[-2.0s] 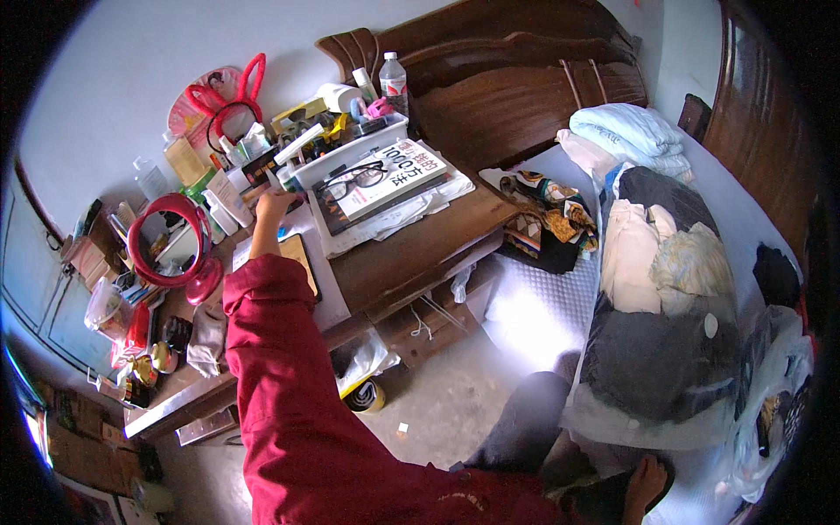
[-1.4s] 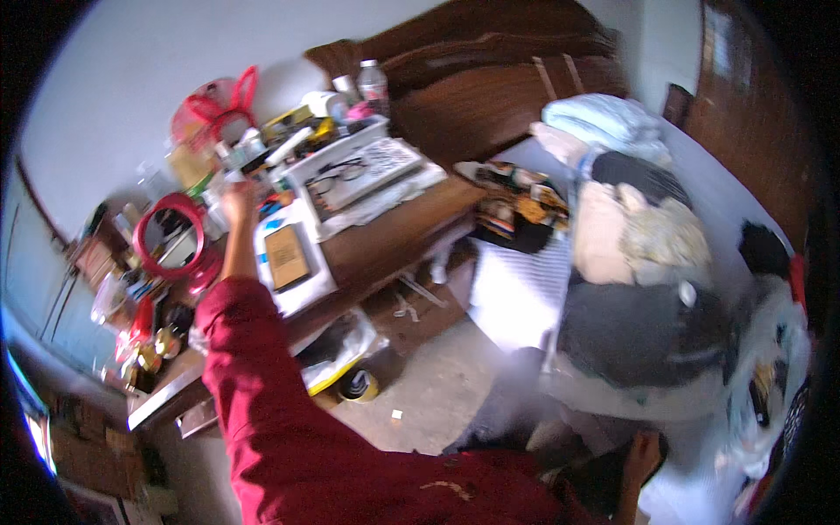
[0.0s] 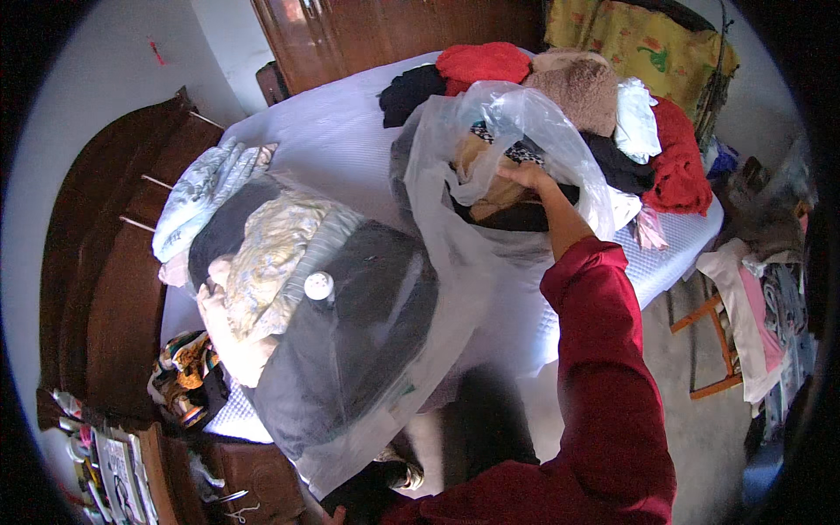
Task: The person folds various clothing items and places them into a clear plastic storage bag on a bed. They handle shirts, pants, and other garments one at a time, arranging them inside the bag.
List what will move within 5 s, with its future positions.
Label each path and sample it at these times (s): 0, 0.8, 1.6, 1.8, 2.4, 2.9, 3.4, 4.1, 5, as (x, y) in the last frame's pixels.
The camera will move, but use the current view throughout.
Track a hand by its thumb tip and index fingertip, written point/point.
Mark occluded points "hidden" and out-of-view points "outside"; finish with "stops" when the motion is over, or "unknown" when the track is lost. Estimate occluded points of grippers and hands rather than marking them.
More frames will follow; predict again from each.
tan folded garment: (488, 177) (537, 177) outside (475, 497) (493, 453) (423, 422) (307, 365) (303, 351) (296, 362)
left hand: (347, 497)/(323, 492) (348, 503)/(327, 500) (442, 447)/(485, 418) (450, 472)/(478, 434) (453, 452)/(431, 424) (346, 436)/(343, 430) (334, 440)/(329, 444) (353, 440)/(349, 434) (393, 446)/(387, 441)
right hand: (492, 173)/(509, 168) (549, 159)/(542, 130) (559, 494)/(541, 464) (521, 414)/(531, 359) (533, 421)/(523, 412) (424, 394)/(441, 355) (295, 377)/(301, 327) (271, 405)/(258, 388) (306, 331)/(304, 297)

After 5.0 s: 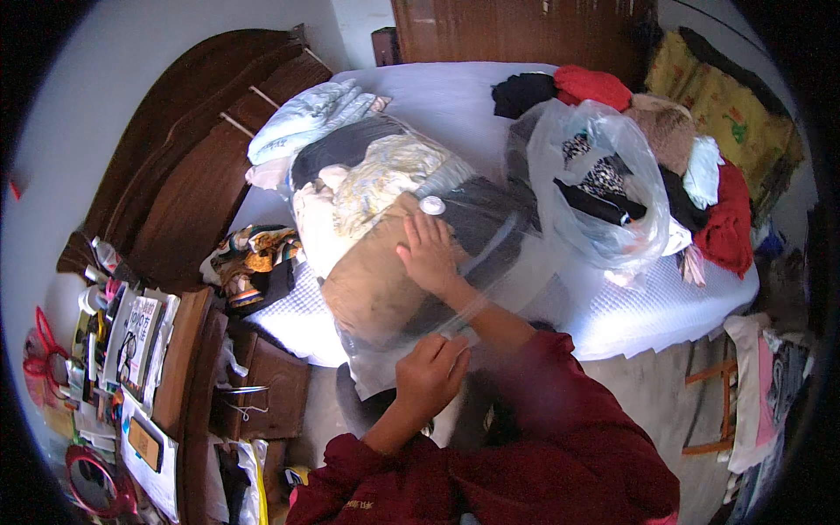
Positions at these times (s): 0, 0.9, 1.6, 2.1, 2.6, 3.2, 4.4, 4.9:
black garment with white stripe: (597, 203) (578, 205) (629, 166) (641, 239) (542, 333) (540, 345) (504, 310) (567, 339)
left hand: (463, 351)/(462, 342) (514, 386)/(517, 376) (525, 386)/(529, 376) (581, 343)/(564, 259) (503, 311)/(543, 294) (549, 358)/(529, 319) (484, 284)/(486, 269) (529, 377)/(535, 350)
right hand: (399, 247)/(409, 217) (586, 225)/(594, 200) (651, 150)/(638, 150) (684, 191)/(672, 189) (538, 356)/(561, 277) (582, 337)/(548, 335) (529, 275)/(509, 276) (594, 343)/(575, 339)

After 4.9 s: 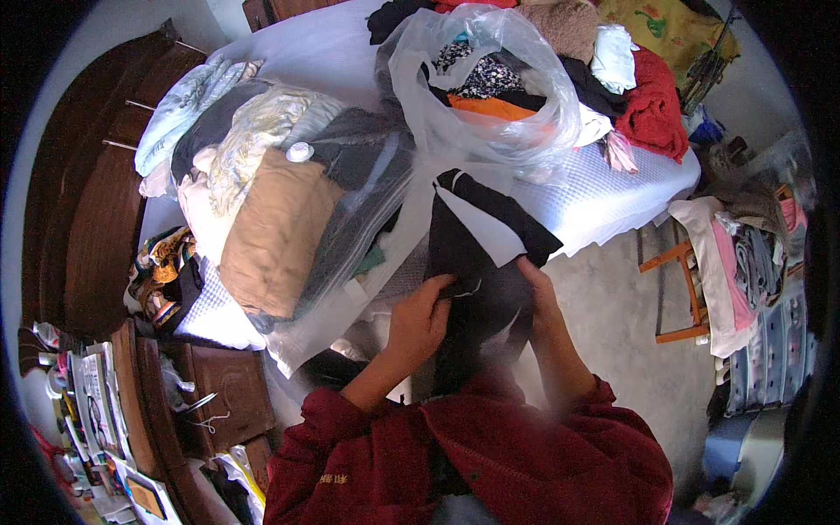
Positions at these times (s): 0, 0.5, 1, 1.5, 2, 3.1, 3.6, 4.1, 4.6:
black garment with white stripe: (483, 256) (434, 286) (414, 277) (360, 171) (286, 225) (260, 220) (256, 216) stops
clear vacuum storage bag with white valve: (291, 210) (291, 210) (289, 195) (278, 192) (272, 201) (273, 199) (274, 199) (285, 196) (292, 202)
left hand: (449, 306)/(447, 276) (483, 336)/(477, 300) (354, 226)/(352, 214) (371, 234)/(369, 224) (383, 227)/(377, 221) (323, 284)/(318, 265) (328, 287)/(326, 273) (329, 293)/(330, 276) (411, 313)/(414, 301)
right hand: (517, 253)/(497, 252) (478, 270)/(458, 278) (432, 232)/(416, 234) (352, 203)/(349, 212) (252, 172)/(260, 184) (253, 222)/(241, 209) (233, 213)/(228, 188) (354, 309)/(347, 293) (499, 130)/(503, 116)

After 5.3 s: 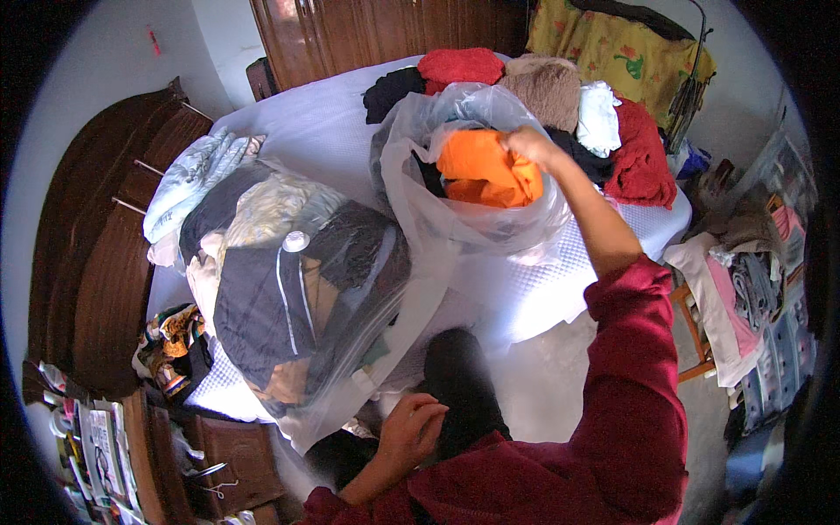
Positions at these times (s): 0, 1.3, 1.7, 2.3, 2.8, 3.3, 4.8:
orange garment: (490, 168) (484, 400) (396, 367) (343, 258) (333, 254) (328, 254) (333, 228)
left hand: (443, 419)/(443, 408) (485, 401)/(476, 387) (356, 345)/(349, 323) (371, 354)/(368, 349) (367, 358)/(366, 354) (367, 356)/(366, 350) (325, 290)/(300, 272)
right hand: (499, 144)/(506, 153) (496, 383)/(485, 372) (402, 354)/(396, 329) (346, 226)/(340, 223) (330, 216)/(339, 218) (324, 256)/(327, 228) (321, 258)/(326, 233)

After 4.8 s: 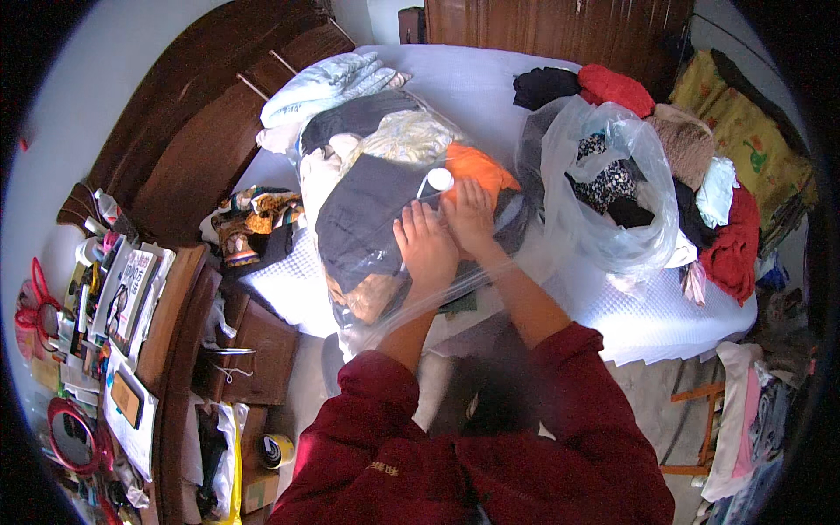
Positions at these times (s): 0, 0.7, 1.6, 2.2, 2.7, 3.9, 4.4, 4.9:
orange garment: (475, 177) (473, 204) (476, 198) stops
black and white floral garment: (608, 182) (608, 182) (608, 182) (594, 194) (605, 188) (514, 316) (330, 243) (265, 219)
left hand: (441, 229)/(426, 203) (410, 236)/(395, 217) (456, 320)/(445, 285) (498, 373)/(502, 356) (500, 369)/(496, 355) (492, 310)/(446, 269) (289, 226)/(306, 210) (252, 236)/(256, 235)
right hand: (447, 200)/(460, 181) (446, 200)/(453, 176) (595, 191)/(593, 193) (595, 179)/(608, 167) (627, 179)/(623, 164) (578, 288)/(524, 255) (401, 197)/(351, 208) (603, 270)/(596, 273)

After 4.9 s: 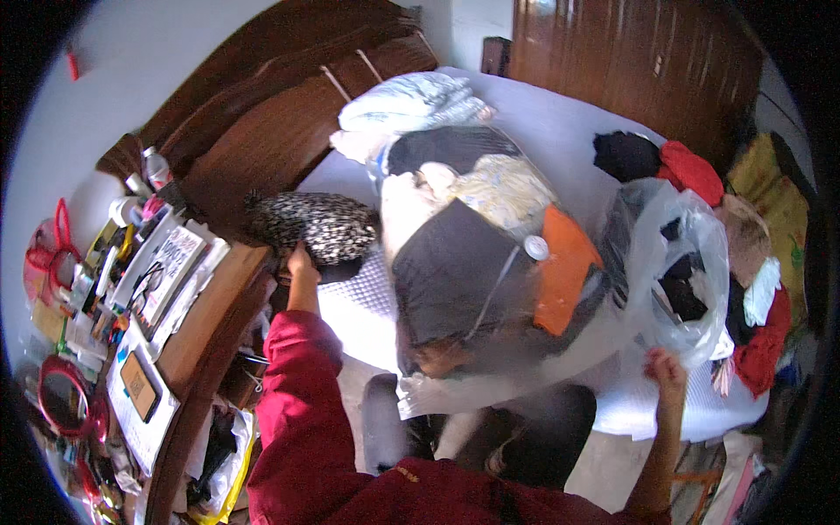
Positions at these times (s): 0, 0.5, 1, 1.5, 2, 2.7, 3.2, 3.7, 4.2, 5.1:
plain black folded garment: (682, 286) (672, 267) (667, 260) (728, 301) (672, 346) (622, 377) (486, 328) (475, 339) (478, 352) (618, 453)
left hand: (299, 242)/(303, 241) (293, 273)/(294, 266) (441, 378)/(441, 377) (578, 422)/(584, 407) (614, 422)/(610, 347) (610, 440)/(600, 333) (498, 378)/(489, 328) (419, 366)/(437, 334) (381, 364)/(419, 334) (560, 428)/(569, 423)
right hand: (660, 356)/(651, 357) (655, 296)/(662, 285) (667, 289)/(671, 278) (741, 305)/(735, 289) (684, 342)/(675, 328) (596, 410)/(642, 366) (515, 386)/(537, 327) (539, 303)/(521, 289) (574, 313)/(531, 303) (678, 433)/(652, 426)

